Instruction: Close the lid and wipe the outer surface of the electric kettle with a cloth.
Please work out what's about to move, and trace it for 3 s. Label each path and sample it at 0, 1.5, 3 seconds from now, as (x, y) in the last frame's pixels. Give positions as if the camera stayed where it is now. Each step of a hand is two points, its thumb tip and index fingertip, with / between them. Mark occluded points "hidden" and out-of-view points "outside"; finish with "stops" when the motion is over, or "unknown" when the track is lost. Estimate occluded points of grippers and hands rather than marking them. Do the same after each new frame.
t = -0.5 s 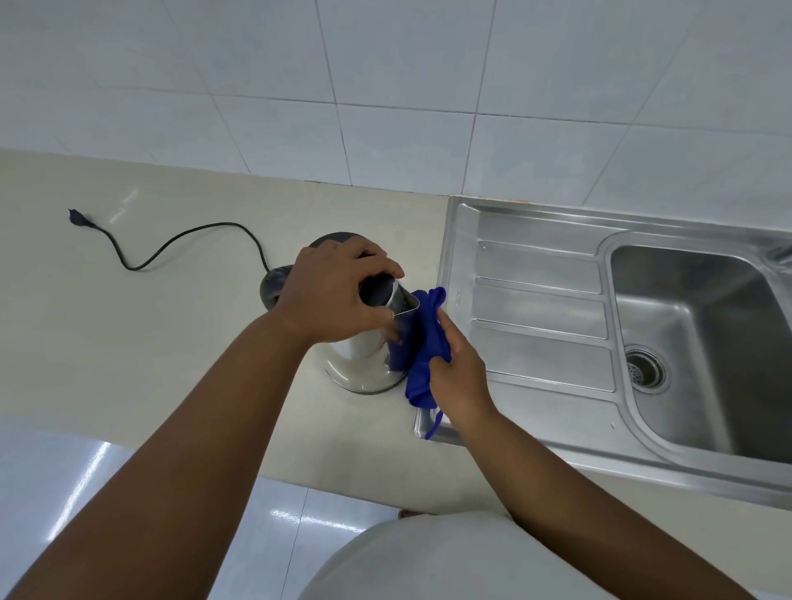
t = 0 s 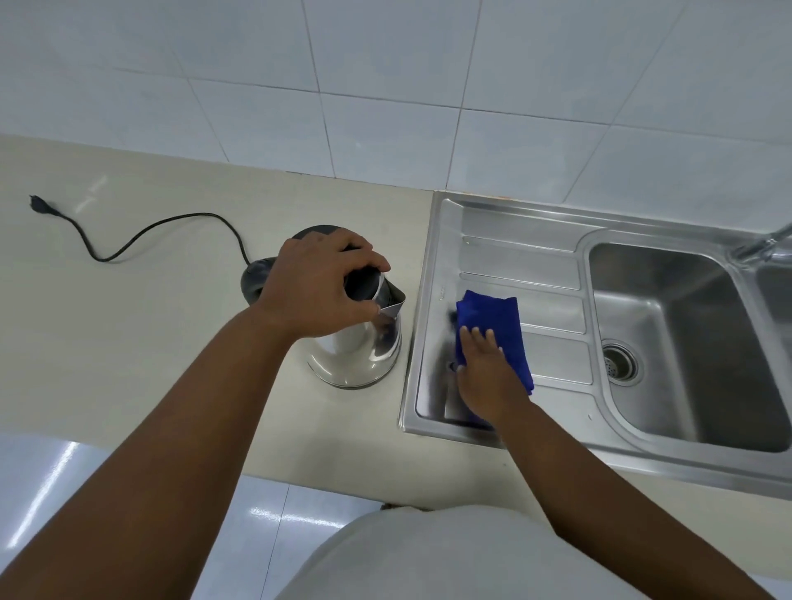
steel electric kettle with black lid: (348, 324) (339, 315) (306, 210)
blue cloth: (494, 340) (470, 338) (470, 338)
left hand: (374, 303)/(386, 268) (264, 305)/(267, 277) (242, 203)/(238, 189)
right hand: (460, 363)/(465, 326) (367, 365)/(385, 296) (332, 244)/(343, 205)

